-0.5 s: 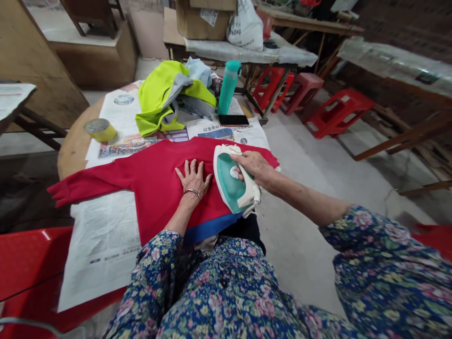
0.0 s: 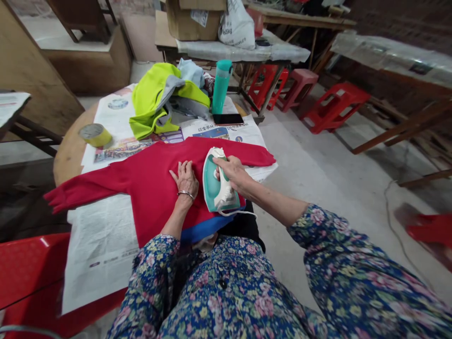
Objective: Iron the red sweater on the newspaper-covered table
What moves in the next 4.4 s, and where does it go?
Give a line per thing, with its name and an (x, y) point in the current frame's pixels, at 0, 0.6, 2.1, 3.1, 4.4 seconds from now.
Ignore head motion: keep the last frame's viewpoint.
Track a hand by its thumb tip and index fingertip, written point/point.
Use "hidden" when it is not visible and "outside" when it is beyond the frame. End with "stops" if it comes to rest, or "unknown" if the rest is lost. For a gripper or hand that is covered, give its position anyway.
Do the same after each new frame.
teal and white iron: (220, 183) (216, 204) (185, 190) (186, 187) (168, 190)
left hand: (189, 175)/(193, 162) (185, 167)/(189, 162) (187, 183)/(162, 166) (192, 169)/(186, 183) (170, 173)/(164, 186)
right hand: (211, 158)/(219, 160) (203, 183)/(211, 184) (218, 142)/(215, 140) (190, 164)/(188, 152) (193, 164)/(189, 152)

